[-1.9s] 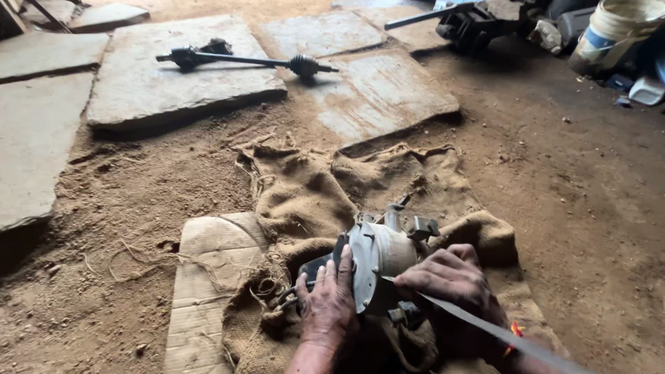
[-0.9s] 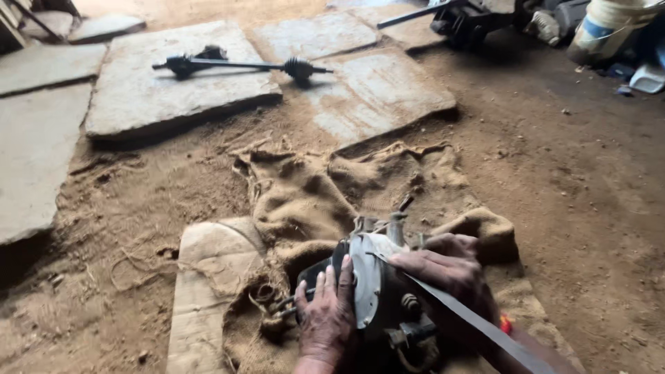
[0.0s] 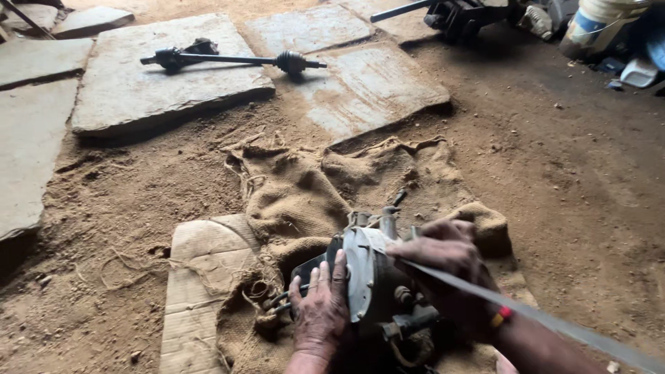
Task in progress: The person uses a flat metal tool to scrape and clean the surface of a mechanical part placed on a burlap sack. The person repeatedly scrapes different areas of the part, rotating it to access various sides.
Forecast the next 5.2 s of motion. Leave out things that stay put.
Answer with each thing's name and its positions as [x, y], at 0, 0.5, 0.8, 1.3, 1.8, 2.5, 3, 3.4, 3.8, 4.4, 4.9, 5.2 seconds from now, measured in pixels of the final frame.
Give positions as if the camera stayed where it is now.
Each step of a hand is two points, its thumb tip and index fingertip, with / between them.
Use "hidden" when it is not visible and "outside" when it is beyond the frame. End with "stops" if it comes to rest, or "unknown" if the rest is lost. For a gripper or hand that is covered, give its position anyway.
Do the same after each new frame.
flat metal hacksaw blade: [499, 301] [505, 298] [479, 298] [472, 313] [455, 315] [431, 306] [453, 301] [483, 292] [462, 318] [466, 322] [465, 332] [467, 314]
round metal mechanical part with bracket: [369, 273] [372, 270] [368, 271] [368, 271] [370, 268] [368, 269] [367, 269] [364, 272] [382, 287] [378, 299] stops
left hand: [334, 290]/[337, 250] [334, 289]/[337, 250] [335, 289]/[337, 250] [332, 287]/[335, 249] [335, 285]/[337, 249] [333, 286]/[335, 246] [333, 286]/[334, 247] [330, 284]/[333, 247] [343, 320]/[347, 258] [346, 317]/[349, 261] [339, 327]/[345, 261] [343, 326]/[343, 261]
right hand: [392, 259]/[389, 248] [408, 263]/[397, 245] [394, 252]/[382, 243] [402, 274]/[393, 253] [403, 269]/[387, 260] [395, 264]/[381, 254] [395, 253]/[379, 248] [389, 246]/[381, 239] [421, 293]/[407, 267] [406, 272]/[392, 268] [414, 286]/[397, 280] [396, 268]/[383, 257]

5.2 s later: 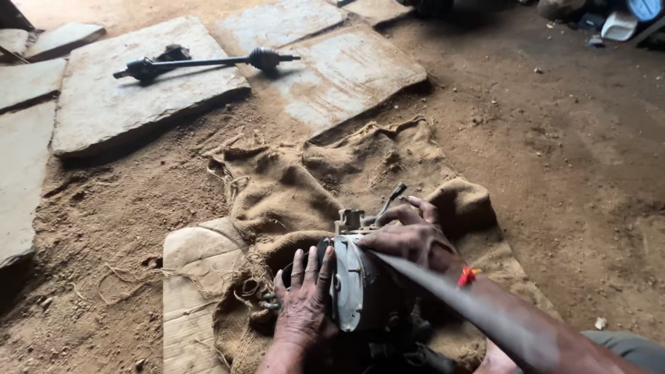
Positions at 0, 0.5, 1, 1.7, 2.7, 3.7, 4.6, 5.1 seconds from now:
flat metal hacksaw blade: [447, 291] [444, 262] [412, 313] [414, 291] [426, 262] [455, 204] [481, 230] [433, 270]
round metal mechanical part with bracket: [361, 282] [358, 275] [354, 256] [354, 254] [354, 260] [356, 255] [354, 252] [354, 250]
left hand: [333, 311]/[327, 248] [330, 316]/[328, 237] [343, 297]/[324, 223] [337, 300]/[322, 225] [340, 303]/[324, 228] [337, 298]/[325, 223] [333, 300]/[320, 222] [329, 296]/[321, 219]
right hand: [375, 251]/[363, 241] [377, 240]/[365, 230] [383, 270]/[365, 255] [371, 274]/[372, 242] [369, 229]/[358, 219] [366, 213]/[362, 203] [376, 226]/[373, 214] [370, 251]/[366, 240]

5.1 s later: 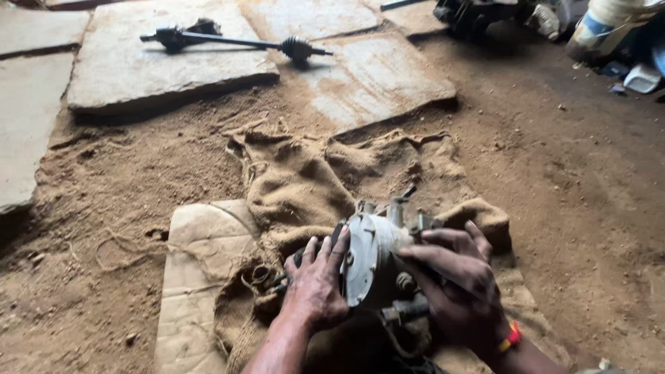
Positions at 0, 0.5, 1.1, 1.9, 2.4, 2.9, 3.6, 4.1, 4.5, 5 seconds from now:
flat metal hacksaw blade: [468, 291] [463, 289] [521, 260] [508, 250] [459, 247] [487, 241] [436, 299] [496, 276] [421, 299] [474, 286]
round metal mechanical part with bracket: [373, 260] [373, 253] [371, 254] [372, 254] [372, 257] [369, 255] [363, 254] [364, 254] [364, 243] [364, 244]
right hand: [403, 263]/[401, 251] [405, 267]/[406, 249] [391, 242]/[389, 227] [394, 232]/[393, 225] [388, 230]/[388, 223] [393, 239]/[380, 226] [382, 259]/[362, 253] [394, 265]/[379, 261] [377, 251]/[358, 241] [395, 249]/[381, 243]

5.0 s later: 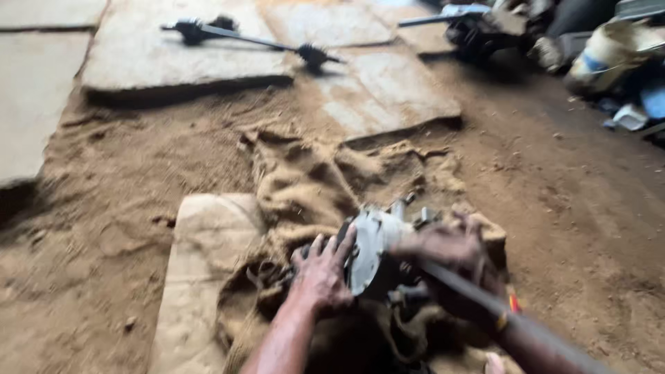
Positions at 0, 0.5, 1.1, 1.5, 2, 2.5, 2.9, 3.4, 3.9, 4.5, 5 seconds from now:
flat metal hacksaw blade: [488, 302] [494, 304] [568, 289] [566, 290] [565, 288] [581, 279] [573, 295] [489, 352] [432, 353] [422, 344] [415, 338]
dark folded abrasive cloth: hidden hidden hidden hidden hidden hidden [435, 343] [401, 346] [394, 343] [409, 349] [428, 357]
left hand: [352, 303]/[354, 228] [348, 307]/[351, 231] [343, 295]/[345, 231] [341, 297]/[338, 237] [325, 316]/[308, 287] [402, 373]/[400, 352] [414, 350]/[402, 339] [403, 324]/[396, 313] [402, 343]/[403, 327] [346, 331]/[341, 325] [401, 266]/[396, 218]
right hand: [410, 260]/[397, 254] [438, 277]/[431, 261] [478, 261]/[468, 250] [485, 258]/[475, 246] [491, 263]/[477, 255] [490, 252]/[480, 242] [500, 259]/[479, 252] [417, 318]/[411, 306] [397, 323]/[400, 313] [420, 341]/[411, 315] [431, 274]/[449, 237]

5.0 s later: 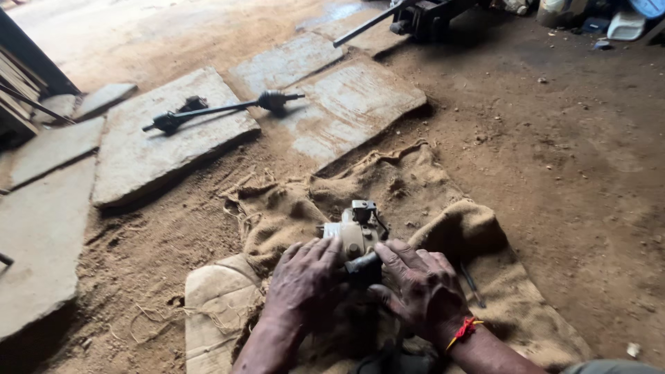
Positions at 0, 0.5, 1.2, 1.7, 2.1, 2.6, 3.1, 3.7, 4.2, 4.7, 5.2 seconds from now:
flat metal hacksaw blade: [400, 338] [400, 338] [400, 338] hidden hidden hidden hidden [383, 286] [432, 290] [504, 252] [440, 172]
dark folded abrasive cloth: [395, 365] [395, 365] [395, 365] [395, 365] [395, 365] [395, 365] [362, 356] [363, 341] [334, 325] [295, 306] [315, 285]
left hand: [352, 281]/[337, 234] [353, 274]/[346, 246] [347, 283]/[344, 248] [337, 284]/[341, 248] [330, 291]/[333, 246] [328, 306]/[306, 268] [358, 370]/[364, 339] [362, 365]/[368, 333] [340, 330]/[343, 319] [306, 314]/[297, 304] [321, 315]/[312, 267]
right hand: [371, 286]/[379, 242] [370, 268]/[380, 241] [364, 246]/[395, 248] [339, 260]/[343, 268] [338, 263]/[349, 282] [403, 348]/[387, 325] [388, 354]/[377, 321] [378, 332]/[373, 327] [370, 327]/[371, 323] [417, 256]/[416, 256] [384, 199]/[381, 198]

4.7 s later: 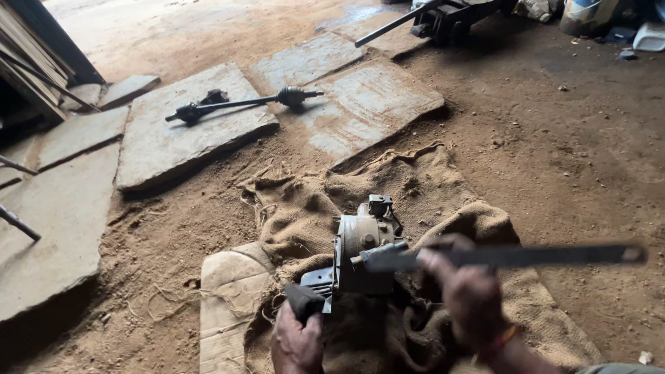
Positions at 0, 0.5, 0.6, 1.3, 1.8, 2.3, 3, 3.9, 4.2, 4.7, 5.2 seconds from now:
flat metal hacksaw blade: [509, 257] [448, 178] [443, 173] [431, 176] [412, 169] [405, 162] [389, 151] [393, 157] [403, 156] [400, 155] [409, 162]
round metal mechanical part with bracket: [364, 258] [358, 257] [355, 254] [350, 258] [349, 255] [350, 256] [344, 253] [352, 256] [352, 256] [349, 256] [343, 257]
dark folded abrasive cloth: [304, 301] [313, 271] [310, 266] [305, 271] [298, 271] [296, 275] [291, 274] [297, 279] [295, 278] [293, 279] [281, 281]
left hand: [314, 311]/[305, 301] [327, 312]/[320, 266] [328, 306]/[321, 265] [324, 305]/[319, 266] [319, 311]/[316, 263] [322, 307]/[315, 264] [323, 314]/[316, 267] [325, 312]/[316, 266] [327, 310]/[313, 263] [327, 309]/[320, 268] [321, 308]/[317, 264]
right hand: [424, 259]/[423, 258] [393, 203]/[390, 201] [386, 202]/[383, 200] [365, 216]/[362, 224] [356, 213]/[354, 220] [356, 207]/[358, 215] [343, 204]/[353, 204] [340, 199]/[343, 205] [338, 208]/[341, 218] [346, 207]/[351, 218] [342, 210]/[342, 217]

